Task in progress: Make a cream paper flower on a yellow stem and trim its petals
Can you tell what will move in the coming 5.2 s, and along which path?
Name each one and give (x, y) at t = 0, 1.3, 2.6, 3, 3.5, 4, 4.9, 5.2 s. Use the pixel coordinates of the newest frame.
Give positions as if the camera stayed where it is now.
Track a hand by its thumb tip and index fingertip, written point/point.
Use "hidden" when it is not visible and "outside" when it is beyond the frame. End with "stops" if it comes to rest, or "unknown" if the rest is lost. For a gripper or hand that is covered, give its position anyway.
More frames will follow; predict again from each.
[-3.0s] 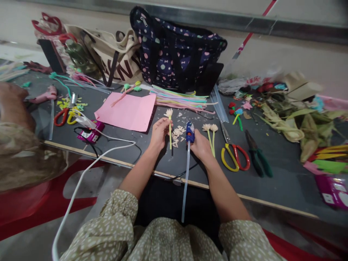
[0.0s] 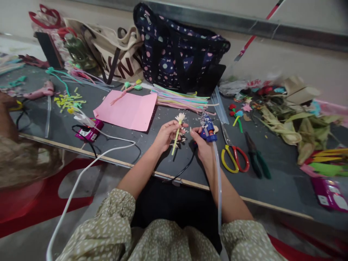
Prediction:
cream paper flower on yellow stem: (178, 132) (184, 139) (181, 143) (182, 143) (182, 143) (186, 139) (171, 123) (172, 124)
blue hot glue gun: (208, 130) (210, 129) (218, 130) (217, 130) (216, 130) (222, 130) (218, 131) (215, 132)
left hand: (182, 125)/(179, 128) (189, 133)/(186, 134) (190, 139)/(187, 139) (190, 139)/(187, 140) (190, 139)/(186, 140) (191, 134)/(186, 136) (175, 121)/(178, 125) unknown
right hand: (193, 132)/(197, 133) (195, 131)/(199, 132) (200, 130)/(206, 135) (199, 130)/(206, 135) (199, 130)/(204, 135) (203, 129)/(208, 134) (200, 131)/(206, 135) (199, 131)/(204, 136)

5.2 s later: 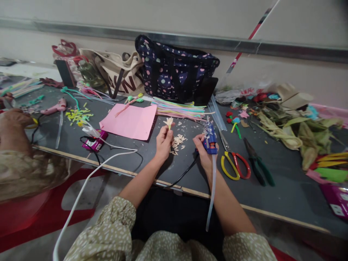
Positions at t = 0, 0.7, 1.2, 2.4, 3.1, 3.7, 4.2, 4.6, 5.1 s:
cream paper flower on yellow stem: (170, 132) (174, 134) (178, 139) (179, 139) (179, 139) (179, 139) (178, 139) (172, 134) (164, 132)
blue hot glue gun: (210, 138) (196, 145) (192, 146) (192, 145) (192, 146) (191, 147) (191, 146) (200, 142) (189, 144)
right hand: (195, 139)/(201, 143) (187, 150)/(187, 148) (183, 150)/(185, 149) (183, 149)/(184, 144) (182, 149)/(184, 148) (182, 149)/(185, 152) (181, 149)/(186, 152) (189, 143)/(192, 149) unknown

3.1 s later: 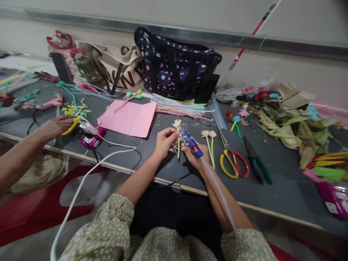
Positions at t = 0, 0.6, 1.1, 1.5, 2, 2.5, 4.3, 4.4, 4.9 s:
cream paper flower on yellow stem: (178, 137) (178, 137) (178, 137) (171, 132) (163, 129) (155, 131) (171, 134) (175, 136) (177, 138)
blue hot glue gun: (191, 144) (191, 144) (191, 144) (200, 140) (189, 142) (179, 144) (198, 135) (201, 135) (204, 133)
left hand: (180, 132)/(178, 135) (180, 132)/(178, 135) (179, 132)/(178, 135) (174, 127)/(172, 129) (165, 124)/(163, 127) (154, 121)/(154, 126) (174, 128)/(172, 131) (180, 132)/(177, 134) (182, 134)/(179, 136)
right hand: (181, 147)/(183, 146) (181, 147)/(184, 150) (181, 147)/(185, 150) (188, 141)/(191, 147) unknown

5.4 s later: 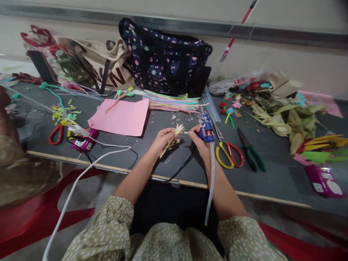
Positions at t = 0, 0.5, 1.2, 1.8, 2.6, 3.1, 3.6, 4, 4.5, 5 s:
cream paper flower on yellow stem: (171, 140) (172, 143) (172, 144) (172, 144) (176, 137) (179, 137) (180, 137) (179, 139) (173, 133) (172, 133)
blue hot glue gun: (206, 128) (201, 129) (199, 129) (196, 131) (207, 134) (207, 137) (207, 135) (212, 134) (200, 134) (190, 138)
left hand: (176, 136)/(175, 137) (176, 141)/(176, 141) (177, 142)/(175, 143) (178, 143)/(175, 144) (181, 135)/(178, 137) (183, 137)/(180, 139) (183, 138)/(181, 141) (184, 136)/(181, 138) (175, 128)/(173, 131) (173, 128)/(173, 130)
right hand: (190, 132)/(195, 134) (187, 135)/(192, 136) (186, 136)/(191, 135) (186, 137)/(190, 135) (190, 134)/(195, 135) (189, 136)/(193, 135) (189, 136)/(195, 136) (193, 134)/(200, 135) (189, 139)/(189, 136) (180, 144)/(182, 143)

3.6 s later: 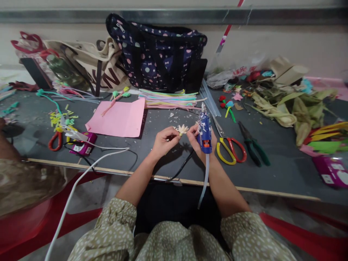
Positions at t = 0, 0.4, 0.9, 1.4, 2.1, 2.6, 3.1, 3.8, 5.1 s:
cream paper flower on yellow stem: (177, 136) (177, 137) (170, 132) stops
blue hot glue gun: (205, 132) (210, 131) (198, 131) (188, 136) stops
left hand: (181, 137)/(179, 139) (181, 135)/(179, 136) (172, 127)/(170, 130) stops
right hand: (186, 134)/(193, 134) (190, 132)/(197, 133) (187, 137)/(187, 135) (178, 143)/(180, 142) (178, 143)/(179, 142) (177, 144)/(179, 141) (177, 143)/(178, 139) (178, 143)/(180, 142) (177, 143)/(179, 143)

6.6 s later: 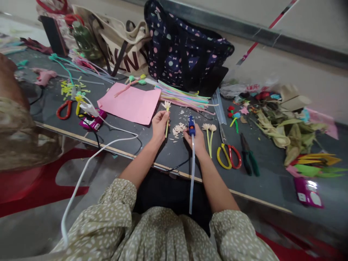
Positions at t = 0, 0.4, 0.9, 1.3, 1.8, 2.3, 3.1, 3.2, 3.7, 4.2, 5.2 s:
cream paper flower on yellow stem: (167, 118) (168, 118) (168, 118) (169, 119) (170, 120) (183, 126) (187, 127) (187, 127) (189, 127) (189, 120) (191, 125)
blue hot glue gun: (191, 127) (189, 124) (186, 120) (188, 119) (192, 116) (213, 113) (212, 115) (212, 115) (212, 117) (222, 118) (207, 113)
left hand: (171, 111)/(169, 114) (171, 113)/(169, 116) (171, 113)/(170, 116) (172, 113)/(172, 117) (174, 115)/(173, 118) (186, 122)/(185, 125) (191, 123)/(190, 125) (191, 123)/(191, 125) (193, 124)/(192, 127) (193, 119)/(190, 123) (205, 129)/(197, 135)

